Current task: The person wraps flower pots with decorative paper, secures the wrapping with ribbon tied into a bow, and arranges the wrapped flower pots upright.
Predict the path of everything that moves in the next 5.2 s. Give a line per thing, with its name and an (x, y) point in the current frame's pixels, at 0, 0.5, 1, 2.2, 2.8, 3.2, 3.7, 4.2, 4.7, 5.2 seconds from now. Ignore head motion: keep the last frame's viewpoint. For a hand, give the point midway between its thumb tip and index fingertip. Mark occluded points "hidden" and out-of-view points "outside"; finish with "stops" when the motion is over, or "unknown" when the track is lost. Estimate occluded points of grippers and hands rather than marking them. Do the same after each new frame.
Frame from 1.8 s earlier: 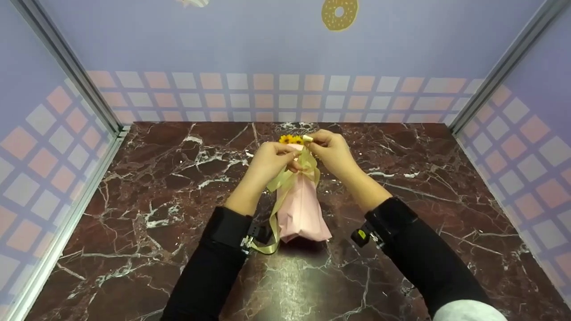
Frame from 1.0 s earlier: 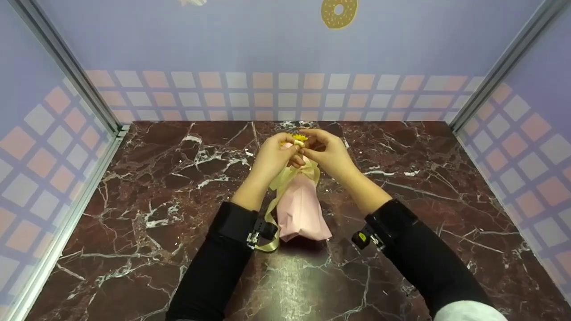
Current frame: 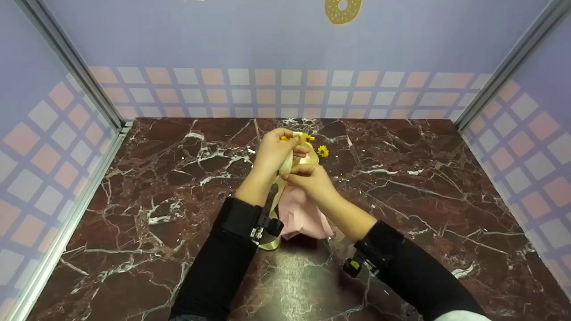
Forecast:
pale yellow satin ribbon: (289, 164) (298, 164) (297, 165) (298, 164) (298, 173) (297, 174) (299, 167) (298, 164) stops
left hand: (296, 134) (288, 135) (285, 138) (283, 138) (286, 138) (288, 139) stops
right hand: (282, 172) (308, 159) (321, 160) (350, 138) (324, 167) (305, 177) (305, 166) (304, 161) (306, 155) (309, 155)

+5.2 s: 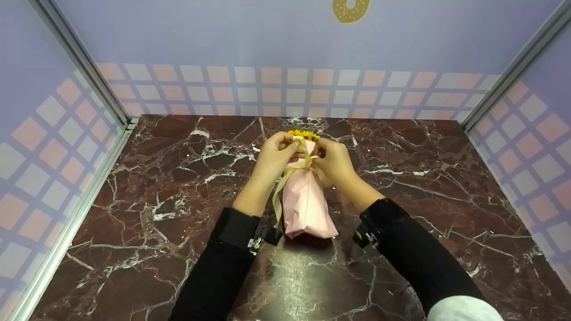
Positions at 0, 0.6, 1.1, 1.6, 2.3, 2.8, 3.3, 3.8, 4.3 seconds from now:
pale yellow satin ribbon: (307, 161) (308, 162) (310, 162) (313, 161) (310, 163) (308, 167) (305, 170) stops
left hand: (297, 139) (292, 138) (283, 136) (277, 138) (264, 146) (255, 153) (251, 157) (249, 162) (249, 162)
right hand: (315, 154) (313, 154) (324, 146) (335, 147) (347, 152) (352, 164) (351, 172) stops

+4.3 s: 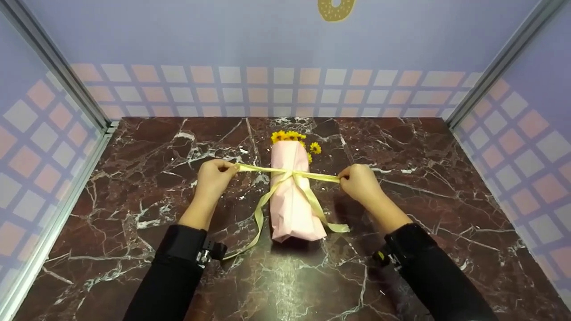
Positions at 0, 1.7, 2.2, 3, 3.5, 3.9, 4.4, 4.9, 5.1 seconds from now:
yellow flower pot wrapped in pink paper: (292, 188) (293, 187) (293, 187) (294, 187) (293, 186) (293, 179) (297, 162) (298, 141) (298, 139)
pale yellow satin ribbon: (292, 174) (298, 174) (298, 173) (298, 172) (298, 175) (296, 170) (299, 161) stops
left hand: (236, 165) (276, 188) (271, 184) (286, 171) (292, 171) (292, 165) (292, 154) (290, 141) (290, 139)

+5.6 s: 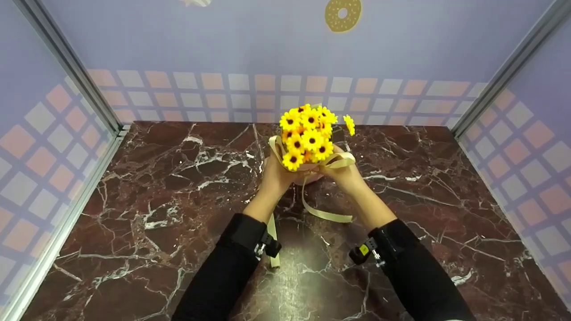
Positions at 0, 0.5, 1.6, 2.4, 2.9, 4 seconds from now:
pale yellow satin ribbon: (305, 175) (305, 188) (302, 182) (299, 179) (302, 177) (304, 177)
left hand: (297, 149) (297, 159) (293, 161) stops
right hand: (312, 154) (315, 164) (305, 170) (306, 165) stops

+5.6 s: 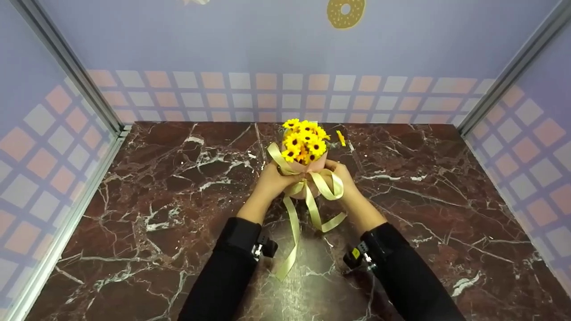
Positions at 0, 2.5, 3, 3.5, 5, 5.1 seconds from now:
yellow flower pot wrapped in pink paper: (304, 161) (310, 151) stops
pale yellow satin ribbon: (304, 181) (308, 173) (305, 169) (303, 170) (301, 176) (301, 175)
left hand: (295, 163) (299, 141) unknown
right hand: (309, 166) (312, 157) (312, 157) (312, 152) (318, 186) (317, 188)

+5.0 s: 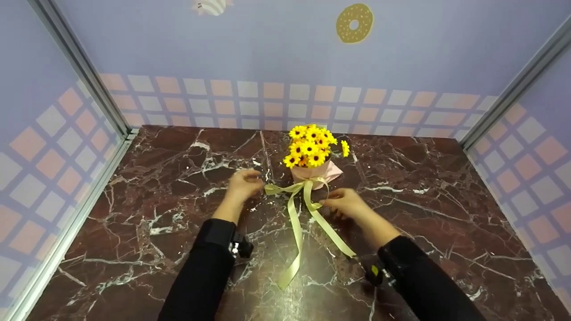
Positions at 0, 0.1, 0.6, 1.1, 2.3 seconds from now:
right hand: (321, 196) (320, 198) (348, 170) (350, 172) (351, 179)

